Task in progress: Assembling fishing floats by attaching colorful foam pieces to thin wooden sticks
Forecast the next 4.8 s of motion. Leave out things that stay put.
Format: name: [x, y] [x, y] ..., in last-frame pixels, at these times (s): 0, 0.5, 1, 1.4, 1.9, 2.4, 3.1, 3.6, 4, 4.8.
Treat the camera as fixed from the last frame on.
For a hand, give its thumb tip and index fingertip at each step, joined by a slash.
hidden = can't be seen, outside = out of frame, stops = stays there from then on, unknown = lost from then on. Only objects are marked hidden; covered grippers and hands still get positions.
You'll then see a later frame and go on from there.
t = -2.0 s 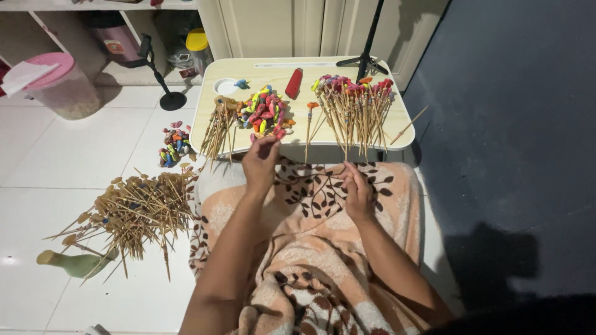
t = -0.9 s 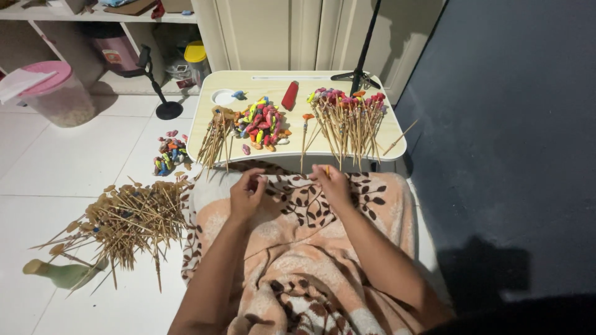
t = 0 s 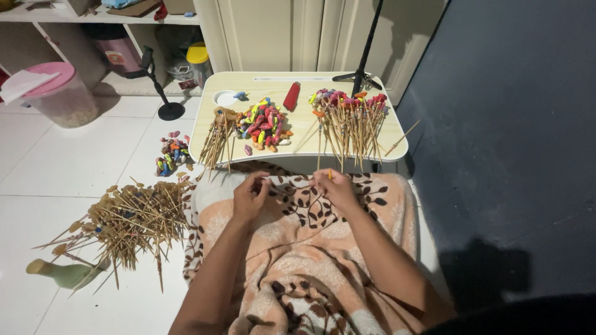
thin wooden float stick with blue band: [319, 144] [312, 174] [312, 186] [306, 170] [318, 165] [317, 156] [369, 137] [370, 134] [371, 134] [375, 173]
orange foam cap with white inside: [319, 114] [282, 158] [275, 182] [281, 185] [301, 186] [300, 178] [315, 173] stops
small yellow pick tool: [330, 174] [341, 180] [352, 186] [361, 191] [338, 202] [325, 182] [336, 179] [332, 171] [332, 176] [338, 184]
left hand: [268, 182]/[269, 176] [275, 179]/[275, 162] [278, 183]/[277, 175] [285, 189]/[283, 177] [306, 191]/[302, 180] [304, 185]/[300, 171] [318, 182]/[313, 164] [320, 180]/[315, 162] stops
right hand: [318, 177]/[314, 171] [347, 193]/[341, 192] [347, 190]/[341, 192] [365, 176]/[359, 171] [332, 192]/[327, 181] [322, 181]/[322, 178] [332, 177]/[332, 176] [335, 174]/[335, 172] [331, 176]/[329, 175] [323, 182]/[327, 182]

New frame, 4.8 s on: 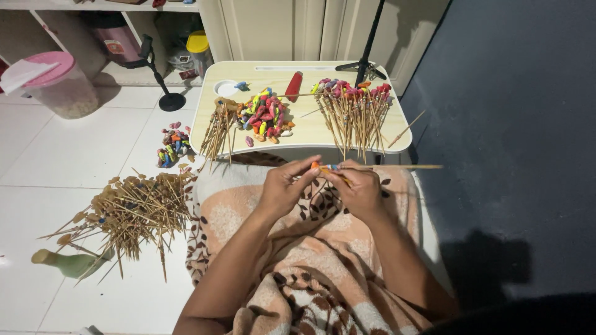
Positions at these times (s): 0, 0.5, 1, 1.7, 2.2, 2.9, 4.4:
thin wooden float stick with blue band: [377, 167] [377, 177] [352, 191] [359, 211] [379, 179] [377, 181] [362, 162]
small yellow pick tool: [339, 177] [328, 175] [322, 174] [326, 176] hidden hidden [333, 180]

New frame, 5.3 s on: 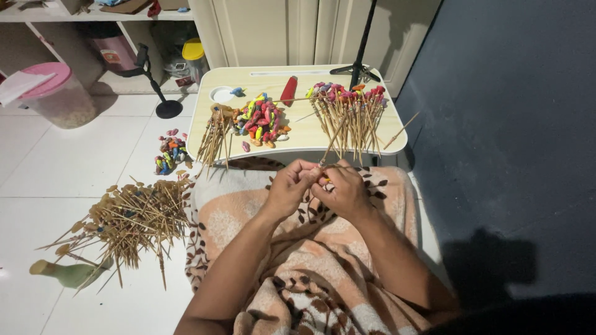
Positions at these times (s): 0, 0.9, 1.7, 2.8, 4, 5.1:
thin wooden float stick with blue band: [332, 142] [331, 154] [291, 167] [307, 170] [237, 143] [230, 141]
orange foam cap with white inside: [317, 171] [319, 174] [326, 185] [333, 175] [337, 161] [329, 187]
small yellow pick tool: [328, 181] [332, 177] [344, 176] [346, 166] [353, 161] [341, 180]
left hand: [317, 171]/[321, 165] [312, 170]/[300, 161] [327, 193]/[327, 178] [325, 188]/[325, 159] [249, 138]/[247, 131] [270, 157]/[271, 154]
right hand: [312, 180]/[324, 178] [321, 181]/[315, 160] [330, 184]/[327, 182] [335, 174]/[333, 172] [339, 163]/[341, 160] [330, 187]/[330, 185]

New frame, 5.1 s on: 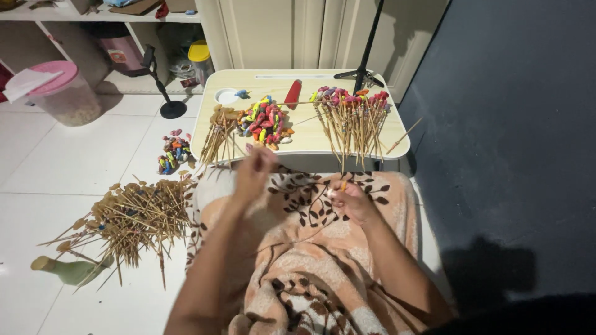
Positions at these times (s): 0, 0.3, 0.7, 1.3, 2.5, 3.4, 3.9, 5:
orange foam cap with white inside: [332, 193] [314, 193] [312, 197] [318, 193] [327, 184] [324, 178] [328, 176] [329, 177]
small yellow pick tool: [344, 186] [329, 194] [330, 192] [333, 190] hidden hidden hidden [353, 183]
left hand: [274, 161]/[275, 159] [313, 200]/[309, 191] [314, 204]/[309, 196] [318, 198]/[315, 192] [323, 189]/[323, 183] [315, 178]/[316, 175] [328, 187]/[327, 171] [326, 185]/[326, 176]
right hand: [332, 193]/[332, 191] [314, 195]/[315, 190] [313, 201]/[313, 196] [321, 196]/[319, 194] [324, 193]/[328, 186] [336, 180]/[336, 175] [328, 183]/[326, 171] [329, 184]/[329, 173]

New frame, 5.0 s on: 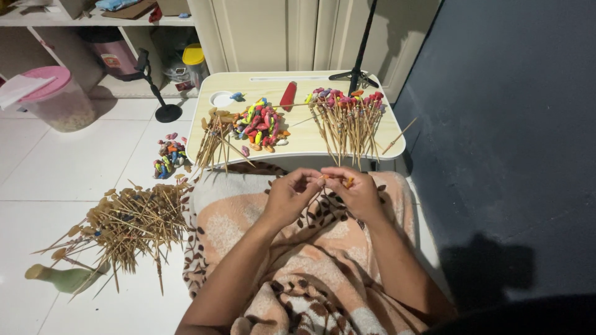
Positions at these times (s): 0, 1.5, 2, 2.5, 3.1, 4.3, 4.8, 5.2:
small yellow pick tool: [349, 182] hidden [353, 179] [350, 176] [350, 179] [344, 195] [357, 184] [359, 182]
left hand: [322, 185]/[322, 176] [326, 177]/[326, 172] [328, 178]/[324, 165] [327, 179]/[322, 167] [320, 177]/[320, 168] [321, 184]/[323, 178] [332, 183]/[330, 167] [331, 181]/[331, 167]
right hand: [325, 184]/[324, 173] [335, 169]/[333, 169] [335, 172]/[331, 165] [332, 169]/[329, 165] [332, 176]/[326, 169] [333, 180]/[334, 178] [338, 173]/[335, 172] [339, 175]/[335, 167]

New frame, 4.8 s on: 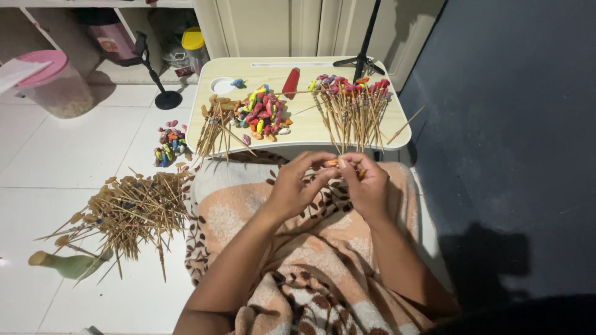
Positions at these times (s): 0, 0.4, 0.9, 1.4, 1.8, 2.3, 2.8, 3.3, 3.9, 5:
orange foam cap with white inside: [332, 163] [335, 163] [334, 165] [334, 165] [299, 141] hidden hidden hidden hidden hidden
small yellow pick tool: [361, 174] [364, 172] [367, 169] [365, 167] [341, 170] hidden hidden hidden hidden hidden
left hand: [336, 173]/[334, 157] [336, 171]/[335, 157] [334, 173]/[335, 158] [331, 173]/[331, 158] [297, 151]/[295, 142] [252, 132]/[249, 126] [239, 139]/[225, 122] [217, 142]/[204, 123] [278, 175]/[278, 164] [280, 176]/[281, 171]
right hand: [343, 162]/[340, 161] [343, 165]/[340, 156] [344, 164]/[340, 162] [346, 162]/[337, 165] [338, 173]/[332, 163] [342, 179]/[329, 176] [342, 177]/[331, 177] [343, 179]/[333, 174] [343, 177]/[335, 172] [339, 136]/[342, 140]

